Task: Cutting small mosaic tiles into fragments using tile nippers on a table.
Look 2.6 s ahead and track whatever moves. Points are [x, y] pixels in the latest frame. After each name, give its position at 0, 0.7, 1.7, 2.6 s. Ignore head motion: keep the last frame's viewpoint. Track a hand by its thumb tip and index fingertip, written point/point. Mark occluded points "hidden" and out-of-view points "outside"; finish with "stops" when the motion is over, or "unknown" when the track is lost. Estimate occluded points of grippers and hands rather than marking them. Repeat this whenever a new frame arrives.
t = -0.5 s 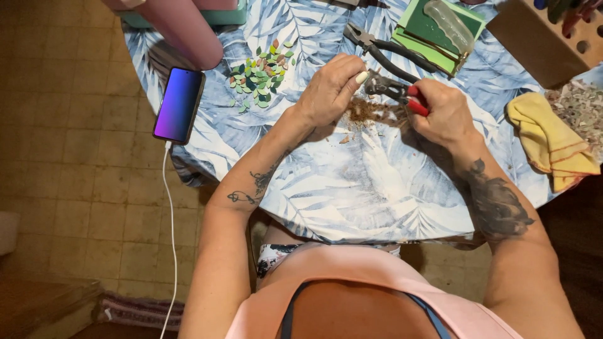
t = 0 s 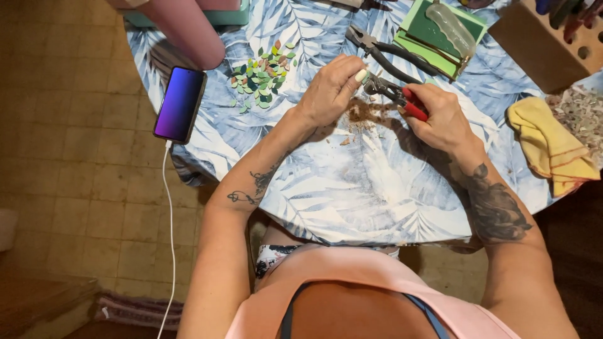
red-handled tile nippers: [397, 95] [400, 92] [416, 90] [397, 94]
small pale green tile piece: [363, 75] [365, 76] [387, 101] [365, 74]
left hand: [360, 73]/[360, 81] [363, 74]/[362, 83] [389, 101]/[388, 112] [362, 74]/[360, 83]

